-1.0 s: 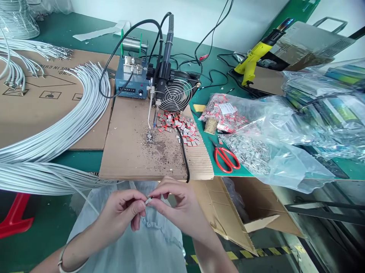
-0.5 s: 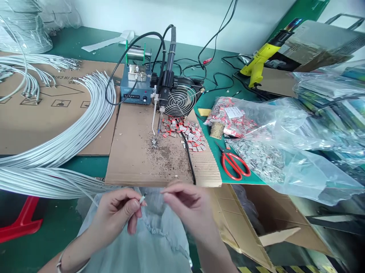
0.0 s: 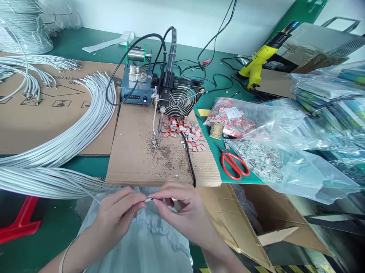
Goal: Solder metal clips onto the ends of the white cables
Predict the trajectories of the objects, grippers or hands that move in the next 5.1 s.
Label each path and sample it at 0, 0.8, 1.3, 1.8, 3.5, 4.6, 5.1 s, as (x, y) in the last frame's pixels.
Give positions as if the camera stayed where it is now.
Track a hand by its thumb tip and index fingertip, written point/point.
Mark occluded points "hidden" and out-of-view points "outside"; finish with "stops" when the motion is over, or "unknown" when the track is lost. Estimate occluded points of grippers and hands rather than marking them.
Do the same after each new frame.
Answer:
white cable: (95, 199) (93, 202) (94, 205) (91, 207) hidden (127, 173) (129, 168)
small red and silver metal clip: hidden hidden hidden hidden (187, 138) (161, 139) (162, 138)
left hand: (141, 201)/(148, 202) (143, 204)/(146, 218) (151, 202)/(146, 215) (144, 210)/(141, 229) unknown
right hand: (154, 200)/(145, 200) (149, 203)/(149, 205) (149, 193)/(155, 203) (142, 209)/(143, 214) (188, 137)/(185, 137) (159, 139)/(160, 139) (160, 139)/(161, 139)

